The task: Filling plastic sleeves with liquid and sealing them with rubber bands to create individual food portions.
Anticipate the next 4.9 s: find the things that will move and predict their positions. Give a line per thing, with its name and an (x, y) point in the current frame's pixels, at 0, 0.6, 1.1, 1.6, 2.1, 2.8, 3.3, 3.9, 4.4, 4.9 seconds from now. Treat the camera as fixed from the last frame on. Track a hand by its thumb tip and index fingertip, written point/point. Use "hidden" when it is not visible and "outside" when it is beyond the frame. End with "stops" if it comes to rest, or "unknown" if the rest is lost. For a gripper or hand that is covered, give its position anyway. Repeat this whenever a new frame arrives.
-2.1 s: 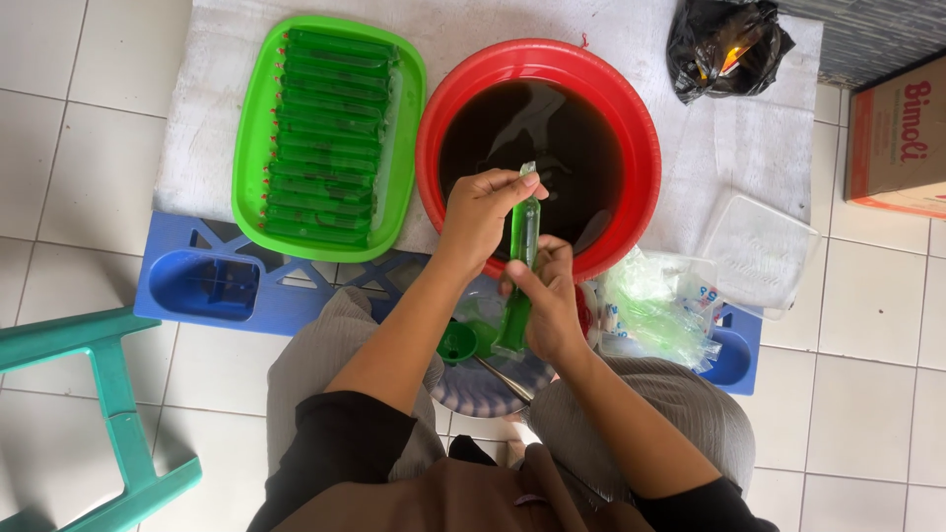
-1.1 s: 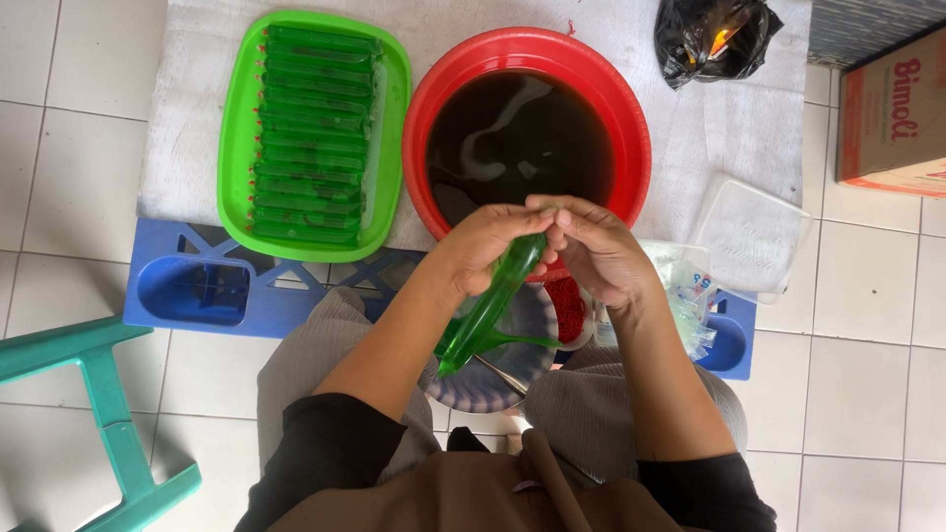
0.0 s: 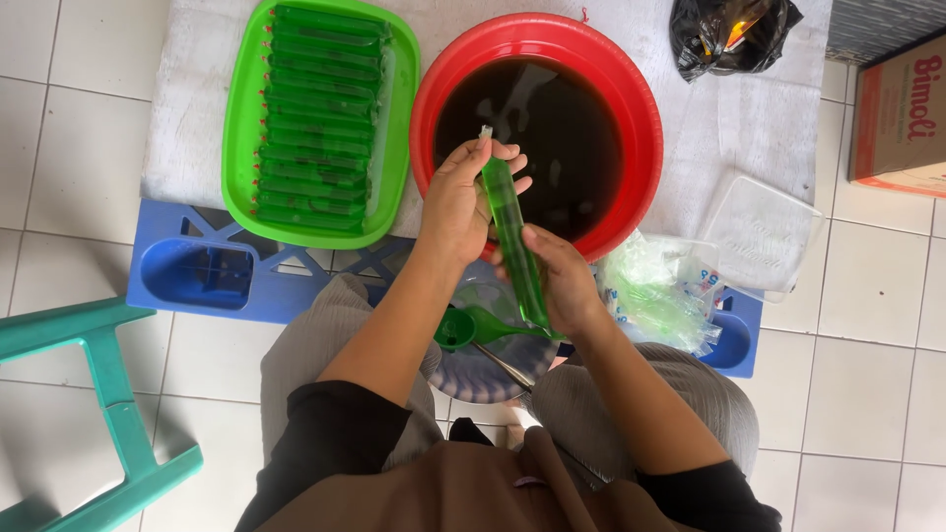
plastic sleeve filled with green liquid: (513, 238) (496, 239) (495, 242) (491, 243) (513, 286) (500, 228) (469, 183) (490, 167) (631, 307) hidden
red rubber band: hidden hidden hidden hidden (591, 232) (538, 206) (504, 200) hidden hidden (571, 227)
left hand: (485, 135)/(501, 153) (488, 137)/(502, 156) (506, 145)/(530, 154) (499, 147)/(524, 158) (579, 213)/(586, 227) (519, 192)/(527, 200) (474, 185)/(466, 198) (587, 240)/(588, 261) (547, 252)/(541, 271) (539, 231)/(535, 262)
right hand: (529, 224)/(504, 233) (531, 268)/(519, 257) (578, 297)/(574, 299) (576, 304)/(577, 299) (595, 230)/(608, 221) (559, 210)/(552, 210) (553, 202)/(529, 210) (530, 266)/(525, 292) (568, 223)/(556, 241) (620, 221)/(602, 236)

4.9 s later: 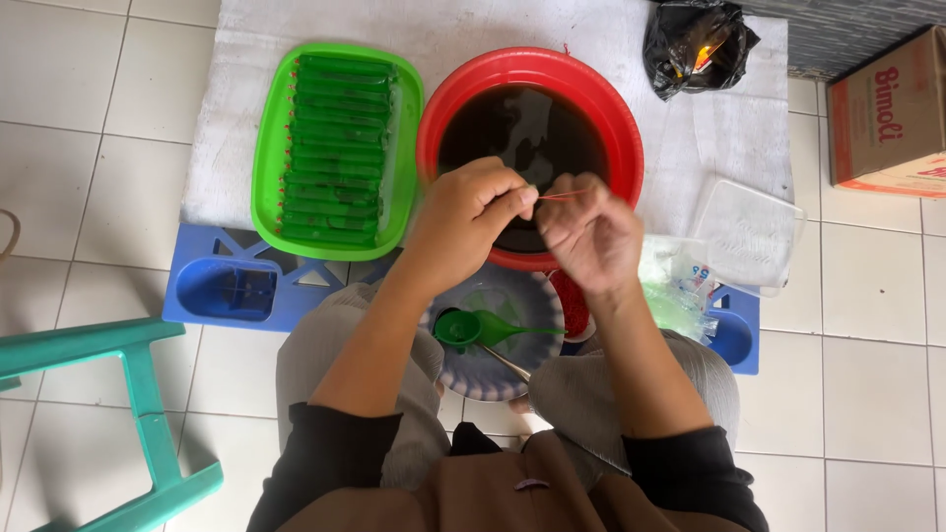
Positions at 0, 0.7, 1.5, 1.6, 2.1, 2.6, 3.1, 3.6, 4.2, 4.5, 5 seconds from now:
plastic sleeve filled with green liquid: hidden hidden (505, 285) (532, 225) (523, 225) (514, 225) (507, 225) (514, 211) (520, 227) (520, 224) (523, 216)
red rubber band: (559, 195) (579, 202) (574, 222) hidden hidden hidden (509, 220) (514, 210) hidden hidden hidden
left hand: (530, 191)/(528, 219) (559, 206)/(557, 235) (552, 220)/(563, 233) (533, 203)/(543, 210) (505, 197)/(508, 213) (496, 203)/(502, 213) (502, 194)/(515, 205) (498, 190)/(513, 203) (515, 202)/(519, 204) (519, 203)/(520, 205) (524, 200)/(524, 203)
right hand: (603, 195)/(589, 209) (613, 192)/(609, 209) (603, 210)/(593, 232) (583, 216)/(570, 226) (510, 225)/(507, 219) (498, 239)/(502, 239) (514, 247)/(527, 247) (534, 216)/(537, 235) (533, 227)/(519, 215) (522, 225)/(522, 220) (539, 211)/(538, 212)

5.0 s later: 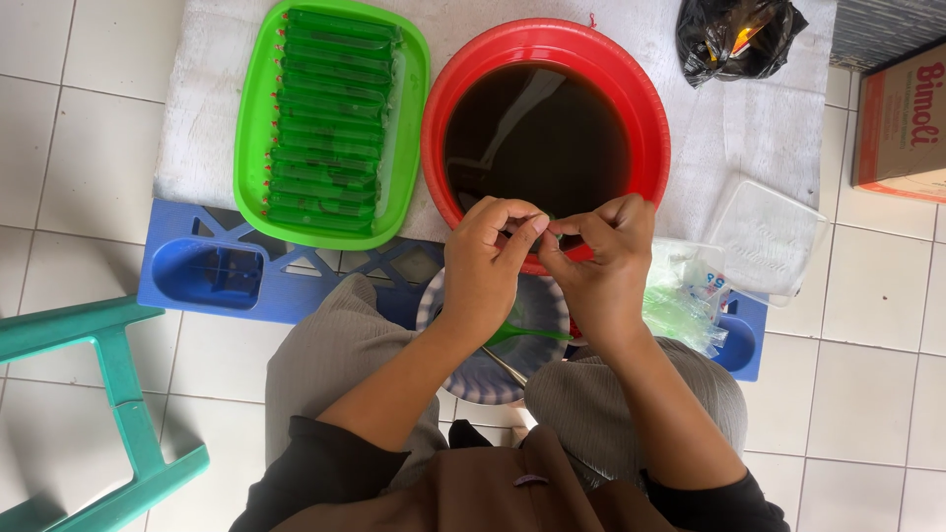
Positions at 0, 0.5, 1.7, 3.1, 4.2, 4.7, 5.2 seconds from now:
plastic sleeve filled with green liquid: (542, 228) (545, 219) (548, 223) (548, 240) (547, 209) (486, 206) (349, 158)
red rubber band: hidden hidden hidden hidden (522, 131) (440, 140) hidden
left hand: (546, 214)/(545, 217) (545, 221)/(534, 227) (542, 223)/(538, 232) (571, 236)/(572, 218) (538, 204)/(535, 189) (476, 183)/(486, 200) (365, 183)/(352, 164)
right hand: (560, 224)/(560, 227) (557, 224)/(559, 236) (557, 227)/(560, 238) (562, 231)/(586, 226) (534, 236)/(554, 198) (540, 217)/(554, 181) (569, 209)/(574, 184)

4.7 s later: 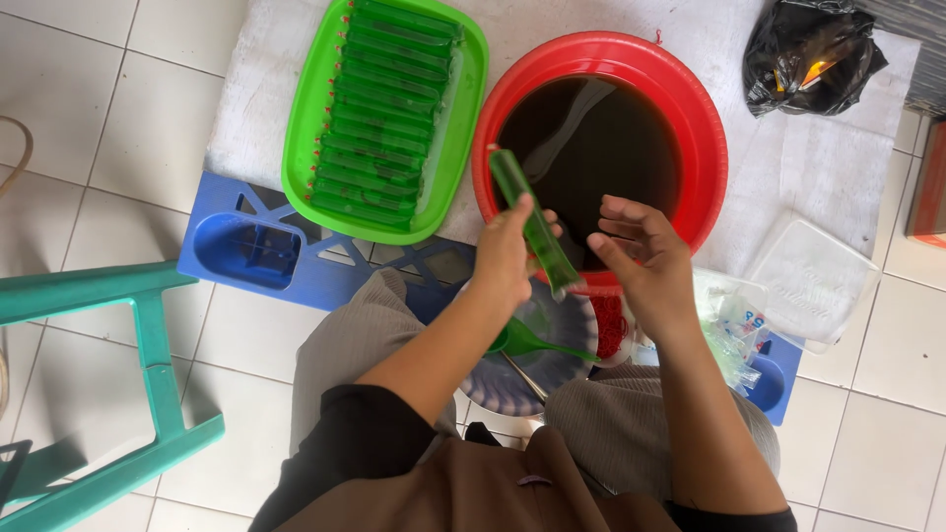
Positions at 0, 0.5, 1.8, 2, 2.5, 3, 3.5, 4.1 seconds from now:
plastic sleeve filled with green liquid: (534, 220) (393, 151) (383, 128) (380, 137) hidden hidden hidden hidden
left hand: (525, 195)/(531, 212) (405, 177)/(394, 157) (412, 133)/(387, 142) (444, 138)/(420, 146) (557, 219)/(542, 207) (557, 248)/(551, 237) (564, 248)/(559, 238) (640, 312)/(653, 288)
right hand: (589, 239)/(608, 204) (619, 234)/(627, 209) (628, 226)/(633, 205) (657, 215)/(664, 197) (740, 280)/(745, 265) (723, 349)/(739, 344) (759, 328)/(762, 324) (666, 306)/(655, 294)

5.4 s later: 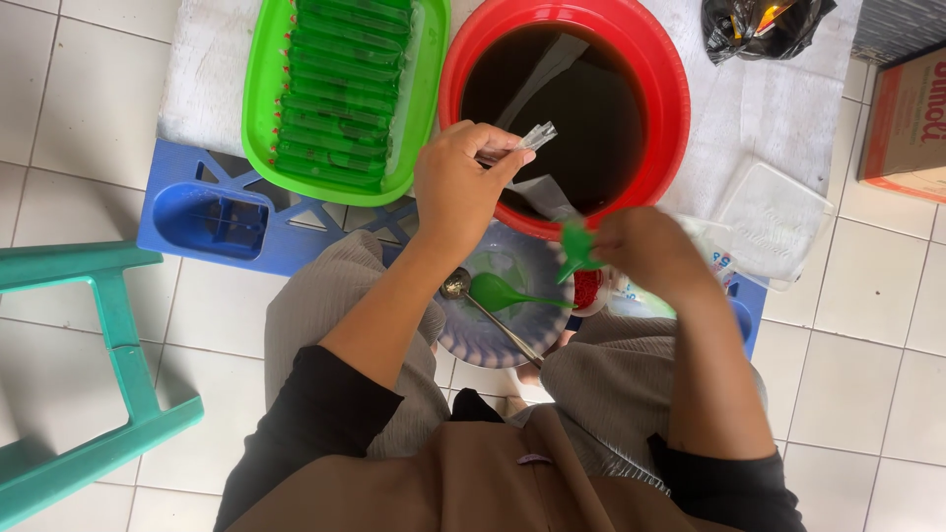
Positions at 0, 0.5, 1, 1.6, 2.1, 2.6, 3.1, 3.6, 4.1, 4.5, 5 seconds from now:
empty clear plastic sleeve: (520, 180) (522, 204) (526, 198) (563, 165) (565, 175) (563, 170) (554, 212) (548, 223) (544, 220) (541, 238) (539, 235)
green plastic funnel: (576, 248) (627, 139) (620, 141) (641, 153) (659, 163) (655, 165) (669, 147) (674, 151) (673, 153) (648, 163) (664, 160)
left hand: (527, 156)/(519, 148) (546, 178)/(537, 173) (551, 165)/(535, 168) (568, 166)/(569, 151) (569, 172)/(567, 179) (566, 168)/(562, 173) (581, 178)/(590, 166) (580, 181)/(585, 168) (581, 178)/(582, 166) (584, 188)/(584, 180) (584, 187)/(584, 178)
right hand: (598, 252)/(597, 251) (650, 183)/(658, 179) (625, 192)/(630, 197) (628, 203)/(639, 213) (647, 211)/(655, 224) (645, 212)/(655, 223) (661, 203)/(668, 210) (669, 205)/(676, 215) (664, 203)/(674, 217) (647, 210)/(654, 221) (660, 211)/(673, 217)

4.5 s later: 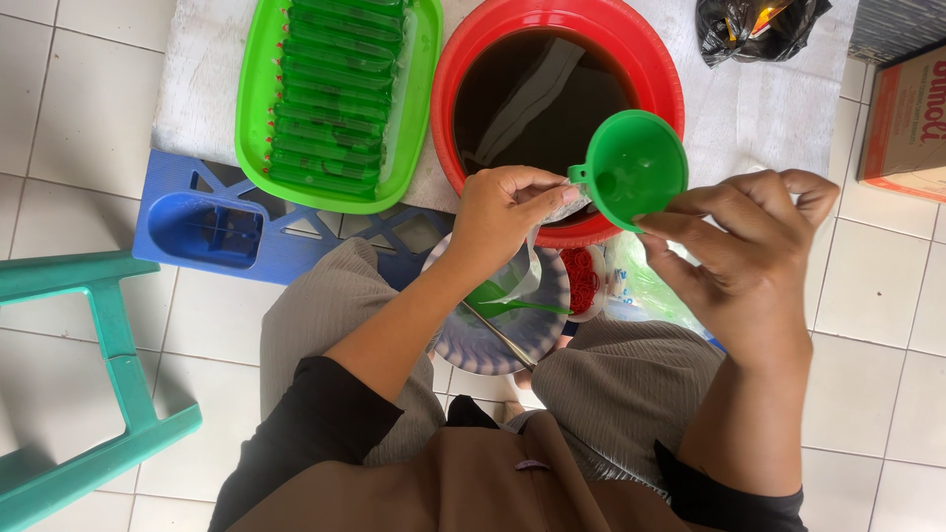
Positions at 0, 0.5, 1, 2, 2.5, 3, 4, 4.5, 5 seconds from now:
empty clear plastic sleeve: (532, 244) (530, 242) (522, 254) (528, 237) (560, 212) (521, 192) (483, 137) (484, 109) (474, 104)
green plastic funnel: (634, 170) (650, 167) (645, 160) (649, 163) (619, 168) (575, 128) (481, 26) (481, 17) (462, 7)
green plastic ladle: (494, 301) (494, 301) (494, 301) (494, 301) (494, 301) (494, 301) (526, 200) (503, 183) hidden
left hand: (574, 194)/(574, 185) (574, 193)/(575, 184) (575, 200)/(580, 195) (567, 184)/(578, 176) (577, 196)/(583, 184) (554, 174)/(546, 157) (493, 86)/(486, 74) (489, 70)/(481, 51) (479, 61)/(469, 40)
right hand: (635, 216)/(643, 228) (649, 217)/(662, 223) (644, 210)/(656, 217) (669, 195)/(688, 208) (625, 206)/(637, 212) (606, 199)/(604, 202) (566, 232)/(565, 211) (529, 199)/(525, 193) (560, 100)/(562, 101)

